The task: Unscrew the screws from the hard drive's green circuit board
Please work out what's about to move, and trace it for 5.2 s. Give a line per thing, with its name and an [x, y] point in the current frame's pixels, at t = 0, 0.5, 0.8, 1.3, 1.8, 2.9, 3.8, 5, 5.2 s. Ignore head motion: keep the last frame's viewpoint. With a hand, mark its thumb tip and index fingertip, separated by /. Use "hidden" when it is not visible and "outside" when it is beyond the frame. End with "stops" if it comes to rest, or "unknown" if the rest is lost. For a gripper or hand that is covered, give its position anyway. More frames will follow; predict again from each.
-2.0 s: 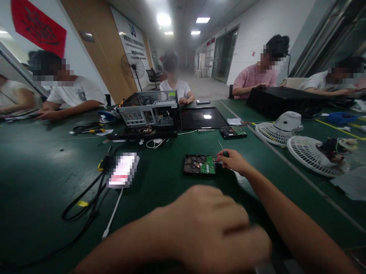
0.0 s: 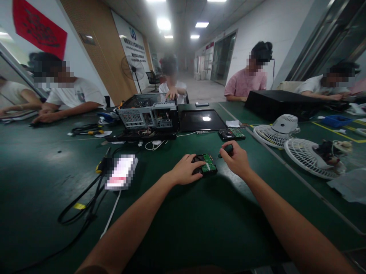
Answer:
right hand: [221, 150]/[223, 147] [220, 150]/[222, 148] [221, 149]/[223, 147] [218, 150]/[219, 144] [227, 143]/[217, 144] [225, 144]/[217, 148] stops

